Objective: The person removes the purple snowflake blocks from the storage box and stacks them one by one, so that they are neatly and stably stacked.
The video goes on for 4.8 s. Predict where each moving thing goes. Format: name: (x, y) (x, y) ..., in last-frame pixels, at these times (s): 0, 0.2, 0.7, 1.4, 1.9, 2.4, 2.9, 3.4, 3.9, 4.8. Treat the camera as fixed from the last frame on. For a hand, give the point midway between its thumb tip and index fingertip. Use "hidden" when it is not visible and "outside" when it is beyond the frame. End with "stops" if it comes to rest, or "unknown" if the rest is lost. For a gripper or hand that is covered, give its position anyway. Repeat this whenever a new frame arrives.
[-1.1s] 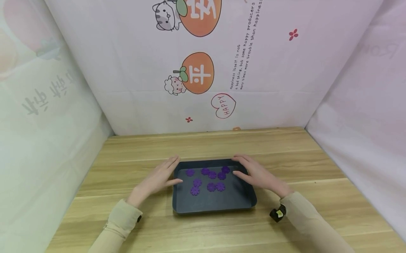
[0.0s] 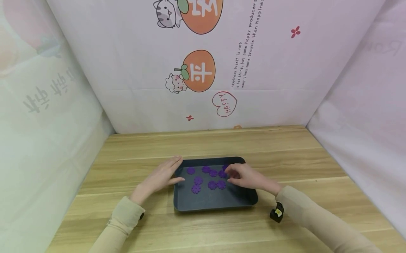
right hand: (231, 178) (230, 180) (227, 183) stops

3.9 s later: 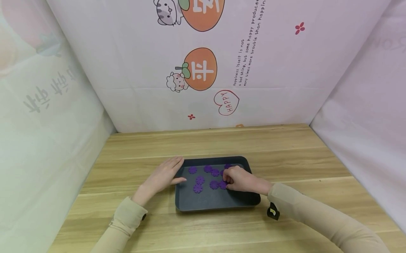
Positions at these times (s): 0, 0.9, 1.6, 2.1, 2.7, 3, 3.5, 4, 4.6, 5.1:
purple snowflake block: (223, 185) (224, 185) (229, 180) (237, 172) (247, 169) (254, 168) (263, 167) (267, 169) (271, 172) (271, 172)
right hand: (230, 184) (231, 185) (237, 180) (245, 173) (256, 171) (263, 170) (271, 170) (275, 171) (278, 174) (278, 175)

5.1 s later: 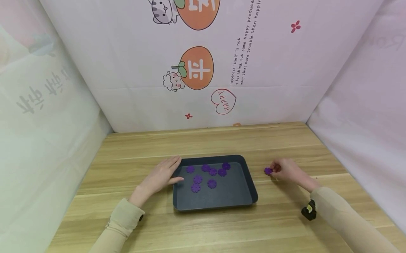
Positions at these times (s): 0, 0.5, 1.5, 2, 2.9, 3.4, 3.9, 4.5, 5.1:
right hand: (275, 173) (275, 174) (274, 172) (269, 167) (252, 164) (243, 165) (235, 169) (231, 172) (231, 169)

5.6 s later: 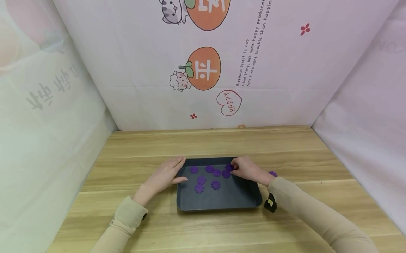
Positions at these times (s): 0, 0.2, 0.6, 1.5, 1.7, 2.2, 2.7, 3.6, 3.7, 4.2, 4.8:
purple snowflake block: (229, 168) (229, 168) (229, 169) (229, 169) (229, 169) (229, 170) (230, 170) (231, 171) (231, 171) (236, 168) (246, 165)
right hand: (235, 169) (235, 169) (235, 169) (236, 170) (236, 169) (236, 170) (237, 171) (237, 171) (238, 171) (243, 168) (253, 167)

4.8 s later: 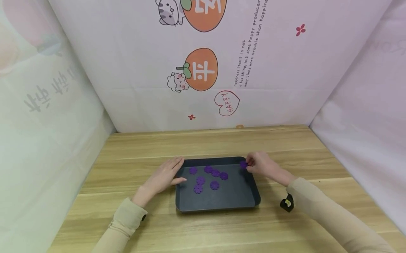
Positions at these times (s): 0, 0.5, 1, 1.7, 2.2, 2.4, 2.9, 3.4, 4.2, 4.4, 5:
purple snowflake block: (244, 164) (253, 164) (260, 166) (270, 171) stops
right hand: (251, 166) (259, 166) (267, 168) (276, 173) (278, 175) (278, 175) (278, 176) (277, 176) (276, 172) (273, 171) (262, 167)

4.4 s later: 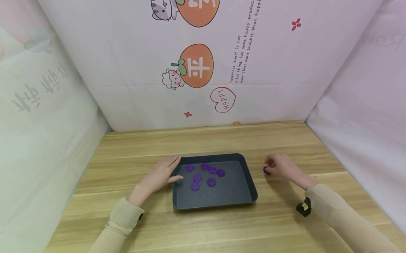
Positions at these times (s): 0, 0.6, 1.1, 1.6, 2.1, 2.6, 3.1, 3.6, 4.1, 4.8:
right hand: (269, 167) (258, 163) (248, 163) (239, 166) (234, 170) (230, 171) (227, 172) stops

